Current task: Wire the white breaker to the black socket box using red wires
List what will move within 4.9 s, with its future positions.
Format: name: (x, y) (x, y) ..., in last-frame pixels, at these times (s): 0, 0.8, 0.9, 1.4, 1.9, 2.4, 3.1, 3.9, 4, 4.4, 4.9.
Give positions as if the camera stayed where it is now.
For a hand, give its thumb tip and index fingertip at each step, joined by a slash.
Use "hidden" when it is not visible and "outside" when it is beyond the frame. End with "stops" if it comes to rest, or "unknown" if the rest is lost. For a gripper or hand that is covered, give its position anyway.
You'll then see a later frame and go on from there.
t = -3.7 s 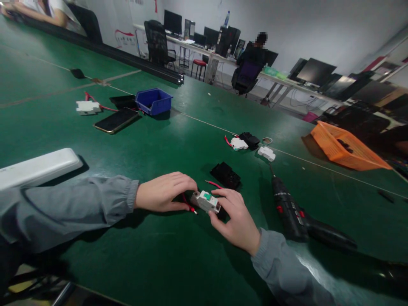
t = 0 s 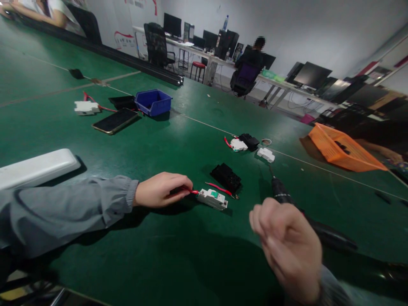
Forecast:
left hand: (186, 194)/(191, 193) (188, 193)/(192, 192) (188, 195)/(192, 193) (190, 195)/(193, 193) (188, 194)/(193, 192) (188, 194)/(193, 192) (187, 197)/(193, 196) (189, 202)/(196, 191) (190, 202)/(197, 193) (197, 205)/(201, 197) (177, 178)/(188, 177)

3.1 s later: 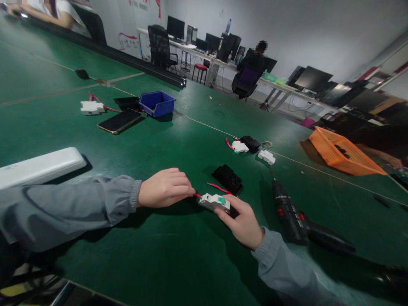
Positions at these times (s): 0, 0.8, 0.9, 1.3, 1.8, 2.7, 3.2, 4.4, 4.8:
left hand: (190, 196)/(195, 195) (192, 202)/(199, 191) (193, 201)/(199, 193) (199, 204)/(203, 197) (180, 178)/(191, 177) (190, 193)/(199, 170) (190, 193)/(200, 173) (185, 156)/(175, 162) (185, 159)/(177, 165)
right hand: (216, 210)/(215, 202) (241, 212)/(241, 203) (261, 208)/(259, 206) (304, 204)/(299, 211) (299, 204)/(294, 210) stops

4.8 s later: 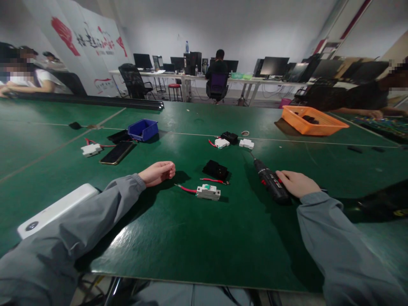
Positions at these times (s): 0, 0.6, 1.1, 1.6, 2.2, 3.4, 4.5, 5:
black cordless drill: (278, 185) (278, 185) (278, 185) (278, 185) (278, 185) (274, 186) (263, 203) (234, 215)
left hand: (175, 165)/(171, 171) (176, 171)/(180, 165) (177, 172)/(181, 165) (175, 171)/(179, 164) (173, 179)/(179, 169) (180, 191)/(186, 185) (196, 196)/(196, 190) (196, 194)/(197, 191)
right hand: (277, 172)/(277, 177) (277, 172)/(277, 177) (277, 172)/(277, 178) (277, 172)/(277, 177) (277, 172)/(277, 177) (277, 197)/(276, 186) (295, 216)/(244, 219) (253, 246)/(226, 232)

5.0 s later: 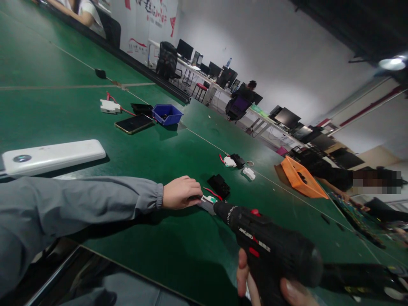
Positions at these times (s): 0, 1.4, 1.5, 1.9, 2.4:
white breaker with green switch: (208, 204) (208, 203) (207, 201) (203, 191) (204, 189)
short red wire: (196, 197) (195, 195) (195, 193) (192, 184) (193, 183)
black cordless drill: (271, 248) (269, 204) (269, 206) (270, 210) (284, 221)
left hand: (200, 201)/(201, 198) (199, 199)/(200, 197) (199, 198)/(200, 195) (196, 189)/(196, 185) (197, 188)/(196, 185)
right hand: (286, 284)/(241, 256) (262, 213)/(270, 211) (263, 215)/(270, 214) (265, 215)/(271, 217) (230, 202)/(233, 192)

